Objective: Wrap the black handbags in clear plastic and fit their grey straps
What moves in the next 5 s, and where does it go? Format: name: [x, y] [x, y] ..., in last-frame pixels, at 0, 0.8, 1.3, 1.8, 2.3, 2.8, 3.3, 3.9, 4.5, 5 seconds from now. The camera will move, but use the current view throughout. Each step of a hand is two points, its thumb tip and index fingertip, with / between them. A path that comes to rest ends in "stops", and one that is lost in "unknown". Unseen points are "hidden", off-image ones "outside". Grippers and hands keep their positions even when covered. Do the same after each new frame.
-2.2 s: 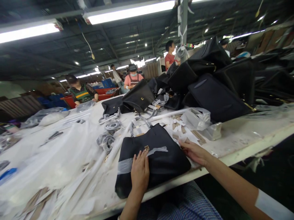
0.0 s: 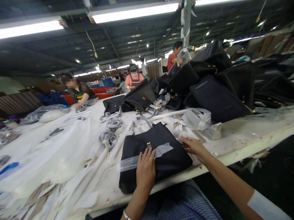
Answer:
black handbag with gold clasp: [154, 158] [150, 157] [149, 157] [149, 157] [148, 154] stops
clear plastic strip: hidden [188, 125] [190, 122] [192, 114] [155, 153] [155, 149] [155, 151] [155, 151] [150, 152] [149, 153]
left hand: [153, 159]/[156, 150] [153, 159]/[156, 150] [153, 159]/[155, 150] [154, 158]/[156, 149] [161, 161]/[160, 148] [133, 151]/[135, 145] [134, 159]/[130, 146] [146, 166]/[146, 152] [156, 169]/[148, 154] [155, 169]/[148, 154]
right hand: [179, 136]/[181, 141] [177, 140]/[182, 139] [185, 130]/[186, 131] [188, 122]/[189, 119] [155, 154]/[149, 150] [154, 154]/[148, 151] [152, 158]/[146, 156] [152, 166]/[142, 161] [177, 145]/[171, 144] [200, 113]/[202, 114]

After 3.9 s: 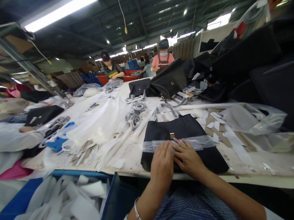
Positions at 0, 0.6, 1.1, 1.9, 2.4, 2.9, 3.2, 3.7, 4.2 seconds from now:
clear plastic strip: [181, 144] [175, 143] [173, 143] [171, 143] [171, 143] [172, 143] [171, 143] [171, 144] [173, 145]
small piece of clear tape: hidden hidden hidden hidden hidden hidden outside outside [186, 144]
left hand: [169, 154]/[171, 142] [178, 160]/[173, 144] [178, 160]/[172, 144] [176, 160]/[171, 145] [176, 160]/[172, 145] [176, 160]/[174, 145] [176, 160]/[174, 145] [178, 160]/[171, 144] [175, 159]/[168, 144]
right hand: [174, 156]/[165, 149] [214, 145]/[205, 142] [261, 112]/[264, 113] [273, 121]/[282, 126] [260, 111]/[266, 115] unknown

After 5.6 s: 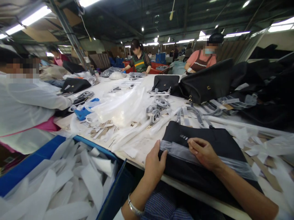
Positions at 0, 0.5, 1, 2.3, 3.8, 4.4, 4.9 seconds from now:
clear plastic strip: [206, 159] [205, 158] [203, 157] [199, 158] stops
small piece of clear tape: [185, 137] [182, 140] [183, 141] [160, 145] [164, 145] [165, 145] [166, 146]
left hand: [164, 151]/[159, 141] [164, 152]/[163, 139] [187, 170]/[186, 154] [184, 169]/[182, 154] [184, 169]/[183, 153] [183, 168]/[184, 153] [181, 167]/[184, 154]
right hand: [189, 142]/[187, 142] [188, 143]/[185, 144] [188, 144]/[184, 145] [158, 141]/[165, 147] [168, 149]/[175, 151] [177, 148]/[180, 149] [178, 149]/[181, 150]

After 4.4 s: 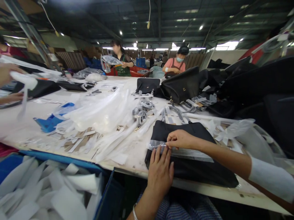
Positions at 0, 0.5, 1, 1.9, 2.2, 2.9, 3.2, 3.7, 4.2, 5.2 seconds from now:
clear plastic strip: [187, 152] [186, 151] [187, 150] [188, 151] [189, 150] [191, 150] [185, 148] [184, 148] [184, 148] [194, 151]
small piece of clear tape: hidden hidden hidden hidden hidden hidden hidden hidden outside [157, 146]
left hand: [173, 163]/[172, 149] [171, 163]/[172, 149] [171, 163]/[170, 153] [169, 163]/[169, 148] [168, 163]/[170, 149] [165, 158]/[167, 146] [165, 161]/[169, 146] [165, 161]/[170, 147] [165, 161]/[169, 147] [151, 157]/[152, 144]
right hand: [166, 145]/[169, 145] [167, 145]/[169, 146] [169, 146]/[171, 148] [183, 161]/[180, 147] [213, 168]/[207, 153] [233, 163]/[226, 152] [293, 152]/[291, 151] [290, 151]/[291, 155] outside [158, 147]/[161, 153]

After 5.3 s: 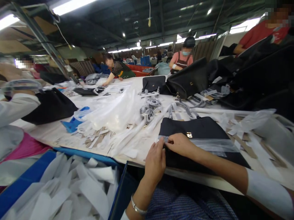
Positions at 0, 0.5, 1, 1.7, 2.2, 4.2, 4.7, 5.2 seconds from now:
black handbag with gold clasp: [200, 145] [200, 145] [200, 145] [197, 144] [203, 141] [193, 133] [192, 136] [197, 140]
left hand: [162, 151]/[164, 138] [163, 152]/[165, 140] [173, 154]/[176, 142] [163, 139]/[156, 132] [165, 135]/[156, 129] [175, 115]/[173, 113] [175, 112]/[172, 105] [180, 103]/[177, 105]
right hand: [165, 142]/[169, 147] [181, 143]/[190, 146] [222, 164]/[215, 154] [236, 147]/[231, 147] [239, 145]/[232, 142] [191, 124]/[187, 121] [191, 126]/[185, 120] [196, 130]/[190, 127]

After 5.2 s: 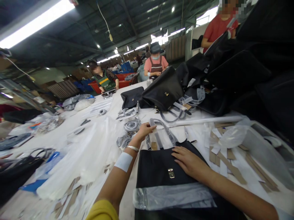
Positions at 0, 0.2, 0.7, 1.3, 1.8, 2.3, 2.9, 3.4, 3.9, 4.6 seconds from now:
black handbag with gold clasp: [177, 183] [179, 190] [175, 189] [175, 189] [175, 189] [175, 189] [175, 189] [176, 182] [176, 180] [177, 187]
small translucent protective sleeve: [152, 123] [154, 129] [165, 150] [158, 125] [159, 127] [159, 134] [162, 136] [162, 135] [162, 131] [165, 152]
left hand: [156, 125]/[154, 126] [159, 135]/[158, 136] [166, 156]/[166, 152] [161, 128]/[161, 127] [161, 131]/[161, 129] [160, 134]/[163, 130] [162, 135]/[164, 133] [168, 147]/[163, 149] [167, 131]/[166, 133] [161, 150]/[166, 148]
right hand: [177, 160]/[171, 156] [176, 156]/[170, 154] [172, 158]/[167, 146] [159, 134]/[159, 136] [159, 138]/[160, 141] [166, 127]/[164, 124] [165, 131]/[162, 131] [164, 120]/[163, 121] [162, 118]/[161, 119] [172, 174]/[168, 175]

